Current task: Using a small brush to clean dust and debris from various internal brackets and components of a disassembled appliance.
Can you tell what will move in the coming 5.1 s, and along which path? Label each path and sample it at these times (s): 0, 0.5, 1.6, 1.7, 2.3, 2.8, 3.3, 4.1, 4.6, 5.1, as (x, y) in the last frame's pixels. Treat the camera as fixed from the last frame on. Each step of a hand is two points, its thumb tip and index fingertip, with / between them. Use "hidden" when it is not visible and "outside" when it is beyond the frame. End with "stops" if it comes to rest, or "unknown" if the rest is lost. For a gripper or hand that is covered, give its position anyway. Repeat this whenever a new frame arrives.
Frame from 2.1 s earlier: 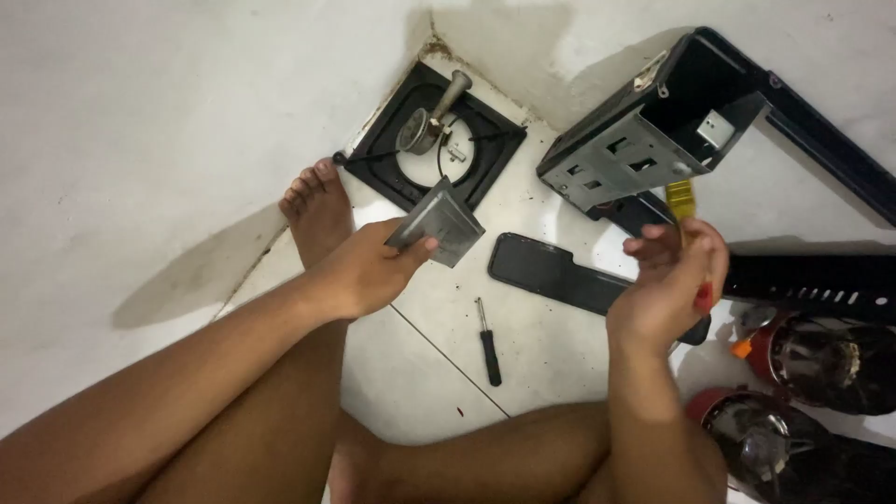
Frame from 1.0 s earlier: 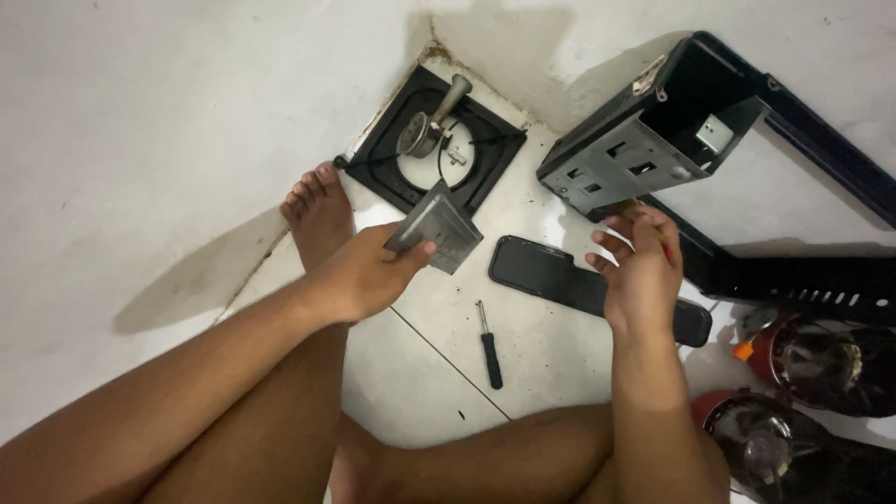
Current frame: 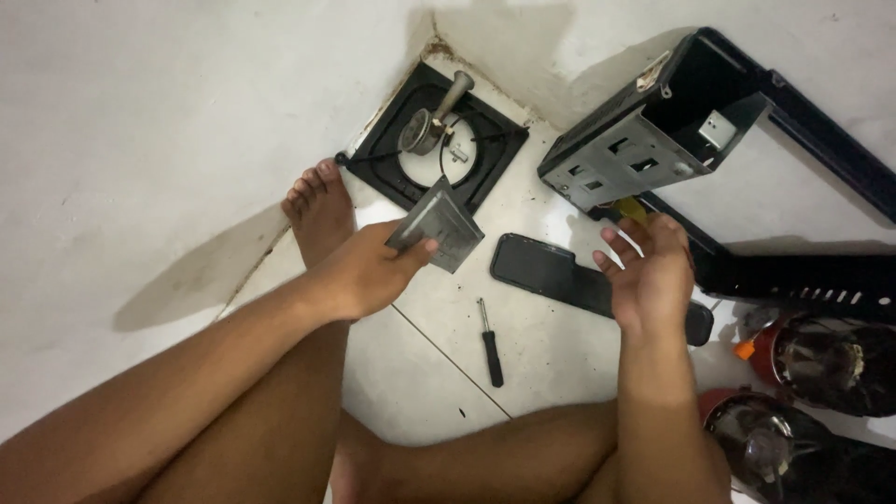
yellow paintbrush with red tip: (640, 217) (675, 220) (668, 216) (683, 213) (697, 235) (640, 271) (593, 251) (581, 243) (595, 240) (511, 253)
silver rectangular metal plate: (441, 228) (441, 227) (441, 231) (441, 231) (438, 227) (439, 226) (484, 223) (413, 162) (402, 226) (390, 242)
left hand: (425, 241)/(424, 265) (426, 240)/(421, 259) (426, 245)/(422, 271) (425, 245)/(421, 272) (425, 244)/(417, 271) (426, 238)/(421, 263) (442, 272)/(494, 260) (386, 158)/(384, 157) (351, 158)/(363, 158) (393, 146)/(404, 165)
right hand: (666, 219)/(654, 218) (696, 223)/(685, 224) (689, 218)/(675, 216) (712, 219)/(695, 219) (691, 245)/(697, 227) (607, 318)/(625, 299) (596, 289)/(580, 269) (593, 268)/(573, 258) (622, 268)/(595, 255) (496, 278)/(503, 258)

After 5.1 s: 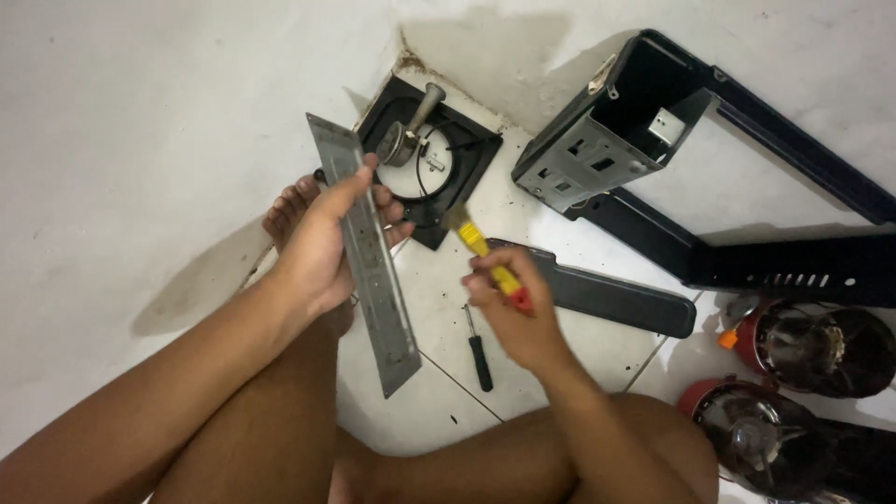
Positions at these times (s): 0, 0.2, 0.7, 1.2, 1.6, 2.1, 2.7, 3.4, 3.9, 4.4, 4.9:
yellow paintbrush with red tip: (489, 258) (471, 279) (509, 253) (503, 253) (520, 234) (520, 233) (504, 238) (485, 260) (482, 267) (485, 264) (490, 257)
silver rectangular metal plate: (367, 255) (390, 239) (426, 196) (423, 197) (424, 205) (432, 245) (423, 243) (424, 234) stops
left hand: (362, 163)/(376, 180) (361, 163)/(407, 171) (427, 229)/(428, 223) (416, 234)/(421, 231) (415, 237)/(422, 229) (418, 241)/(423, 238) (416, 268)/(417, 227) (417, 287)/(418, 214) (408, 288)/(407, 219) stops
right hand: (475, 283)/(482, 263) (452, 295)/(465, 276) (493, 268)/(505, 268) (512, 265)/(497, 268) (542, 248)/(516, 242) (524, 250)/(512, 241) (517, 241)/(500, 237) (489, 268)/(473, 262) (500, 272)/(481, 269) (508, 261)/(487, 270) (514, 251)/(493, 258)

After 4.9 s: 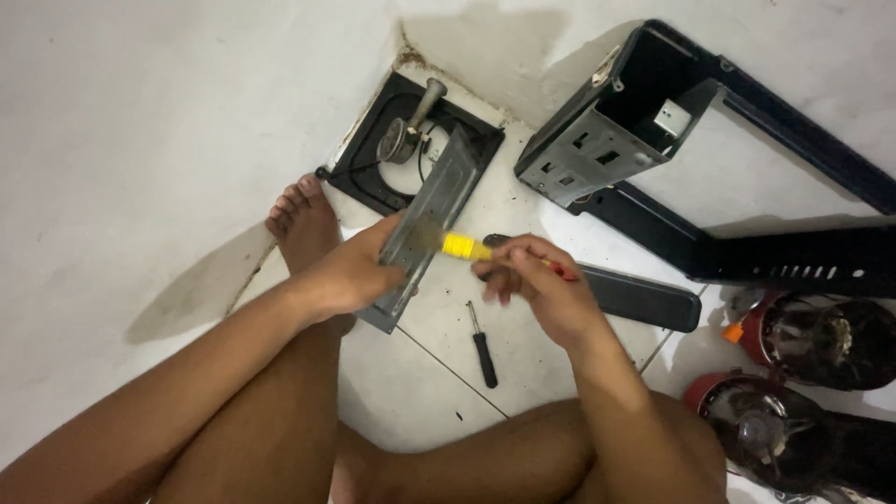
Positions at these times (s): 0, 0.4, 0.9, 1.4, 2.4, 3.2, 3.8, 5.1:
yellow paintbrush with red tip: (491, 253) (501, 239) (507, 235) (518, 231) (510, 239) (510, 240) (510, 240) (499, 251)
right hand: (515, 247)/(494, 254) (504, 247)/(489, 242) (506, 250)/(493, 239) (517, 243)/(506, 233) (515, 242)/(499, 241) (513, 242)/(496, 242) (511, 242)/(497, 241) (499, 262)/(488, 247)

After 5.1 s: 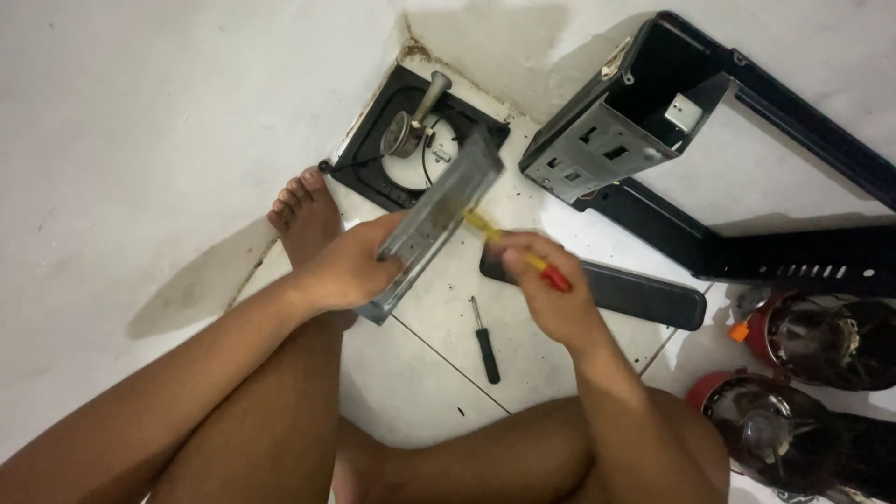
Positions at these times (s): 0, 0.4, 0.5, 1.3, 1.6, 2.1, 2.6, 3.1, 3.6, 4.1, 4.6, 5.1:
yellow paintbrush with red tip: (504, 245) (477, 288) (489, 269) (521, 239) (519, 238) (513, 244) (540, 264) (508, 279) (510, 276) (514, 280) (586, 313) (586, 313)
silver rectangular metal plate: (434, 224) (427, 199) (427, 197) (370, 91) (378, 84) (386, 79) (379, 95) (386, 81) stops
left hand: (404, 257)/(417, 210) (403, 239)/(406, 197) (403, 234)/(405, 198) (334, 123)/(331, 123) (344, 116)/(340, 113) (356, 111)/(357, 104) (343, 153)/(339, 118) (300, 169)/(319, 181) (308, 167)/(332, 188) (319, 248)/(306, 180) (212, 211)/(225, 193) (686, 181)/(691, 106)
right hand: (504, 256)/(493, 241) (486, 278)/(476, 278) (488, 276)/(478, 277) (516, 245)/(501, 241) (512, 246)/(499, 243) (505, 254)/(496, 252) (518, 247)/(502, 227) (498, 288)/(494, 253) (509, 287)/(494, 266) (513, 281)/(503, 250) (842, 252)/(887, 258) outside

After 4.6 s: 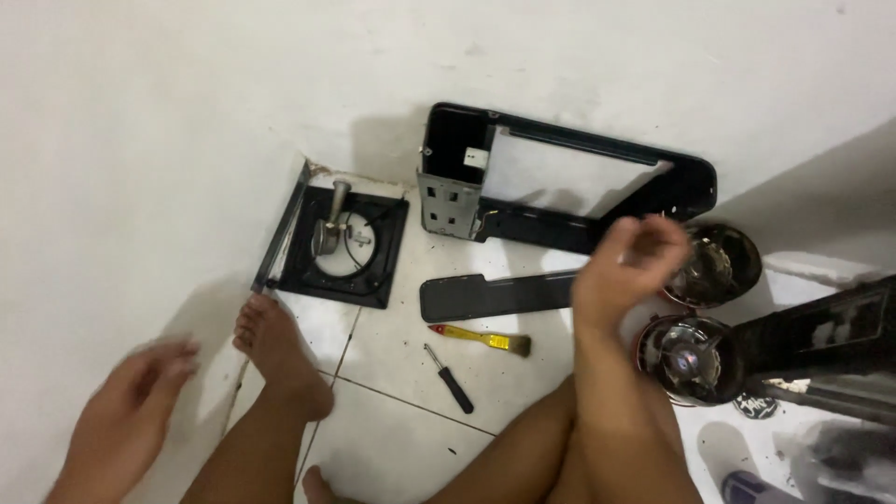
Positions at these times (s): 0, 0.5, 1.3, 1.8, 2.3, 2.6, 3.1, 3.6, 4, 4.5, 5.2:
yellow paintbrush with red tip: (480, 337) (480, 337) (480, 337) (480, 337) (471, 347) (466, 344) (454, 289) (455, 295) (458, 274) (432, 323) (432, 331)
long black rounded cover panel: (515, 294) (515, 294) (522, 303) (469, 300) (396, 345) (233, 234) (327, 272) (305, 272) (317, 298) (347, 292) (352, 294)
left hand: (177, 374)/(187, 356) (491, 223)/(471, 176) (474, 332)/(472, 286) (414, 336)/(434, 276) (298, 450)/(332, 383) (306, 380)/(330, 290) (379, 322)/(374, 295) (347, 288)/(365, 279) (316, 294)/(308, 281) (350, 299)/(352, 290) (356, 299)/(349, 359)
right hand: (626, 224)/(649, 218) (680, 214)/(726, 176) (693, 216)/(773, 213) (554, 243)/(554, 234) (484, 361)/(486, 329) (490, 351)/(487, 342) (434, 307)/(429, 303) (436, 319)/(431, 308) (443, 273)/(434, 268) (420, 325)/(399, 306) (414, 329)/(398, 319)

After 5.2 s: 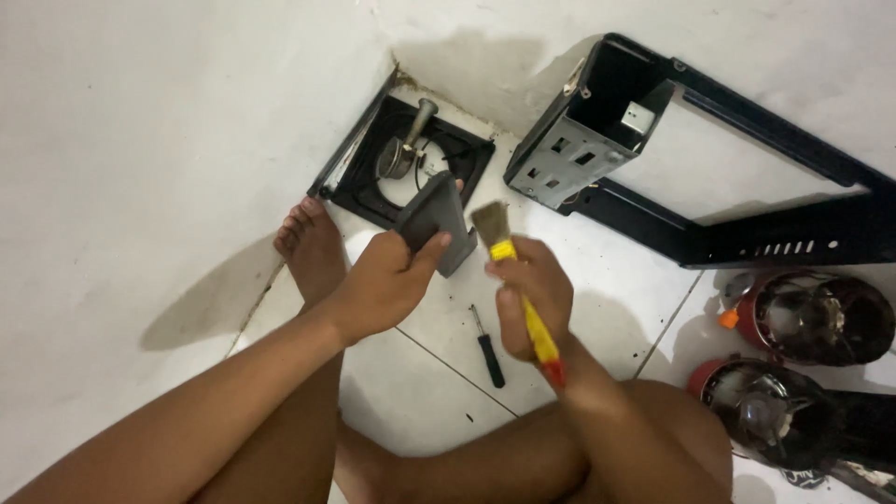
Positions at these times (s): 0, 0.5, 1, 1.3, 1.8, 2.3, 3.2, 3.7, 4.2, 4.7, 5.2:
yellow paintbrush with red tip: (521, 294) (498, 295) (497, 315) (492, 300) (488, 302) (501, 277) (560, 240) (555, 300) (546, 286) (500, 308) (501, 278)
long black rounded cover panel: (435, 221) (440, 219) (440, 225) (445, 227) (439, 219) (441, 224) (363, 189) (385, 182) (348, 179) (351, 187) (367, 216)
left hand: (440, 229)/(416, 293) (448, 233)/(420, 292) (442, 245)/(412, 301) (449, 244)/(428, 292) (444, 236)/(419, 290) (446, 235)/(426, 295) (332, 186)/(361, 184) (368, 193)/(404, 190) (406, 223)/(388, 165) (413, 218)/(425, 173) (426, 227)/(441, 198)
right hand: (503, 286)/(485, 267) (473, 273)/(460, 275) (475, 290)/(452, 293) (468, 273)/(456, 278) (466, 275)/(449, 277) (482, 263)/(467, 258) (527, 229)/(521, 222) (526, 277)/(531, 291) (543, 275)/(511, 255) (478, 297)/(468, 287) (480, 259)/(476, 256)

